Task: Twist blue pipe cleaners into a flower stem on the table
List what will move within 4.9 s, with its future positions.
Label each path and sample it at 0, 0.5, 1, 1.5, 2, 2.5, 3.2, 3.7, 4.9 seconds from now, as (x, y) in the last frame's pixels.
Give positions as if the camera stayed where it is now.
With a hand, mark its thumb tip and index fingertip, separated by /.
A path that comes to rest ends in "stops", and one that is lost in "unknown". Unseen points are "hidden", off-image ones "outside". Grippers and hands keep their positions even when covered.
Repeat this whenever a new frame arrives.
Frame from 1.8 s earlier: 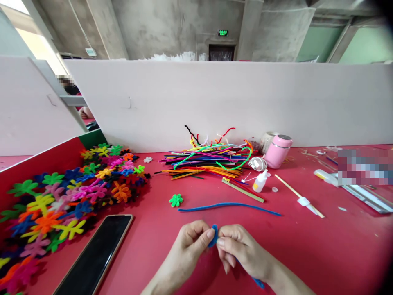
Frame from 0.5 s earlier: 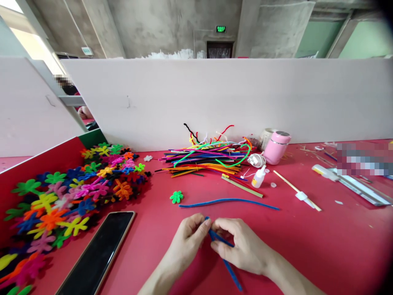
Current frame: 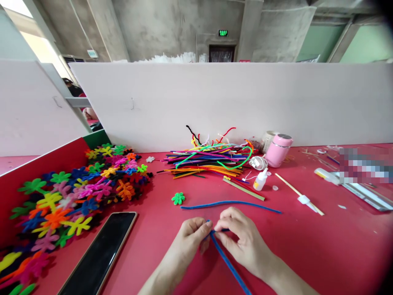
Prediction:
blue pipe cleaner flower: (213, 235) (214, 237) (218, 232) (220, 225) (218, 229) (212, 226) (217, 234) (221, 227) (210, 224)
left hand: (212, 221)/(209, 240) (212, 222)/(211, 237) (217, 222)/(213, 237) (219, 231)/(217, 237) (214, 236)/(219, 251) (211, 219)/(210, 237) (217, 225)/(211, 239) (219, 225)/(216, 239) (207, 216)/(205, 231)
right hand: (221, 232)/(215, 232) (219, 235)/(215, 235) (220, 232)/(218, 233) (220, 226)/(220, 238) (218, 228)/(223, 241) (222, 220)/(221, 235) (218, 236)/(220, 242) (219, 226)/(223, 243) (220, 226)/(219, 239)

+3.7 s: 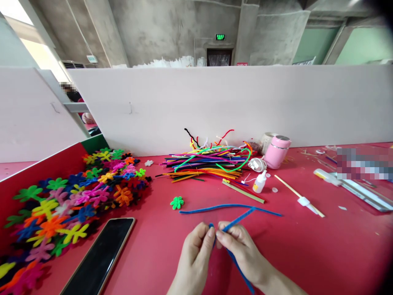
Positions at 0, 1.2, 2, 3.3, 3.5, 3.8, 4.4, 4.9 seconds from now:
blue pipe cleaner flower: (220, 233) (209, 230) (216, 240) (210, 233) (205, 230) (211, 236) (217, 236) (217, 235)
left hand: (218, 230)/(215, 245) (206, 222)/(204, 237) (217, 232)/(212, 246) (209, 224)/(207, 240) (204, 222)/(199, 233) (209, 225)/(204, 238) (214, 229)/(212, 243) (216, 229)/(215, 244)
right hand: (218, 231)/(223, 249) (219, 231)/(218, 245) (218, 243)/(221, 254) (218, 233)/(215, 253) (218, 243)/(216, 246) (217, 240)/(214, 231) (219, 236)/(221, 250) (219, 233)/(221, 243)

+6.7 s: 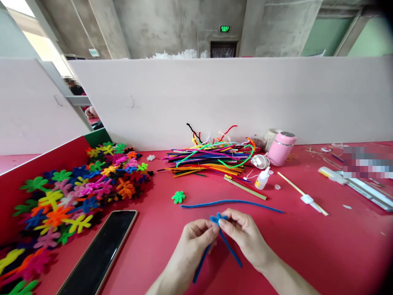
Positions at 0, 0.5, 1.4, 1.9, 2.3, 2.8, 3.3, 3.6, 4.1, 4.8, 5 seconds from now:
blue pipe cleaner flower: (218, 226) (221, 228) (224, 225) (220, 223) (212, 216) (215, 225) (217, 229) (219, 229) stops
left hand: (219, 226)/(220, 238) (222, 229)/(220, 244) (224, 229)/(224, 241) (223, 228)/(224, 236) (212, 220)/(214, 219) (216, 225)/(218, 228) (219, 227)/(222, 232) (221, 228)/(222, 235) (221, 229)/(223, 239) (222, 231)/(224, 241) (224, 231)/(225, 242)
right hand: (221, 221)/(220, 229) (221, 224)/(221, 226) (226, 211)/(220, 223) (231, 206)/(220, 212) (219, 224)/(225, 240) (223, 218)/(221, 225) (223, 223)/(228, 232) (223, 223)/(229, 232) (221, 223)/(229, 233) (220, 225)/(222, 231) (220, 225)/(223, 233)

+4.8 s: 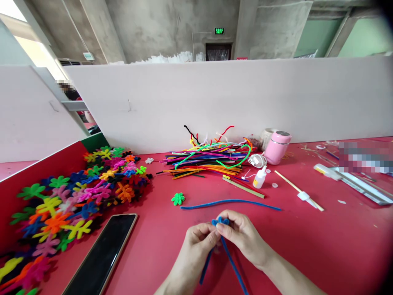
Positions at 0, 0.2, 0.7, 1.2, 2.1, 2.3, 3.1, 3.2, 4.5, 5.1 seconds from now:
blue pipe cleaner flower: (220, 228) (220, 229) (216, 222) (213, 211) (215, 211) (217, 213) stops
left hand: (221, 230)/(224, 240) (223, 230)/(225, 241) (215, 225)/(219, 232) (208, 213)/(214, 215) (219, 210)/(217, 218) (220, 211)/(221, 219) (217, 211)/(218, 217) (217, 210)/(218, 217) (219, 211)/(218, 212) (219, 213)/(222, 217)
right hand: (219, 224)/(222, 230) (219, 224)/(223, 232) (219, 220)/(217, 219) (219, 223)/(224, 235) (218, 217)/(219, 229) (220, 220)/(222, 231) (220, 217)/(220, 206) (221, 216)/(221, 204) (224, 213)/(222, 203) (224, 220)/(219, 210)

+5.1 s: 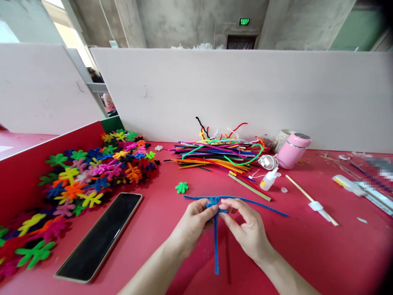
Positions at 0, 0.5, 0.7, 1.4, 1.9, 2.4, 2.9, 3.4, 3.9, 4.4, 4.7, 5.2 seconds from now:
blue pipe cleaner flower: (216, 208) (216, 209) (216, 208) (216, 210) (214, 214) (215, 209) (216, 212) (215, 213) (217, 216) (223, 219) (216, 210) (218, 213)
left hand: (221, 206)/(223, 210) (222, 208)/(226, 211) (221, 206)/(224, 210) (218, 208)/(219, 213) (217, 211)/(216, 215) (218, 206)/(219, 214) (220, 212)/(214, 221) (219, 212)/(221, 220) (224, 217)/(225, 228) (228, 221)/(229, 235) (220, 208)/(221, 214) (220, 212)/(221, 220)
right hand: (225, 214)/(222, 203) (225, 214)/(223, 206) (228, 214)/(224, 201) (226, 215)/(222, 203) (224, 217)/(219, 204) (227, 215)/(224, 200) (227, 220)/(218, 209) (225, 220)/(218, 208) (226, 221)/(221, 197) (226, 221)/(220, 203) (230, 214)/(231, 187) (228, 218)/(224, 202)

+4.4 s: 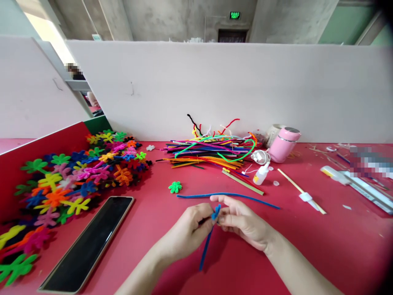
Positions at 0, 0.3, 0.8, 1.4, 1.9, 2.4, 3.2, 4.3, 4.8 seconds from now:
blue pipe cleaner flower: (215, 217) (208, 208) (210, 212) (215, 214) (212, 210) (206, 204) (217, 201) (222, 205) (226, 200)
left hand: (220, 219)/(221, 233) (212, 206)/(213, 212) (212, 211)/(213, 219) (222, 217)/(228, 223) (218, 212)/(218, 217) (212, 205)/(212, 212) (214, 220)/(222, 219) (213, 218)/(220, 210) (220, 211)/(221, 222)
right hand: (219, 219)/(212, 201) (222, 211)/(223, 184) (220, 216)/(215, 201) (218, 215)/(214, 202) (220, 205)/(219, 188) (226, 195)/(225, 183) (224, 202)/(224, 188) (222, 208)/(228, 189) (227, 197)/(228, 183)

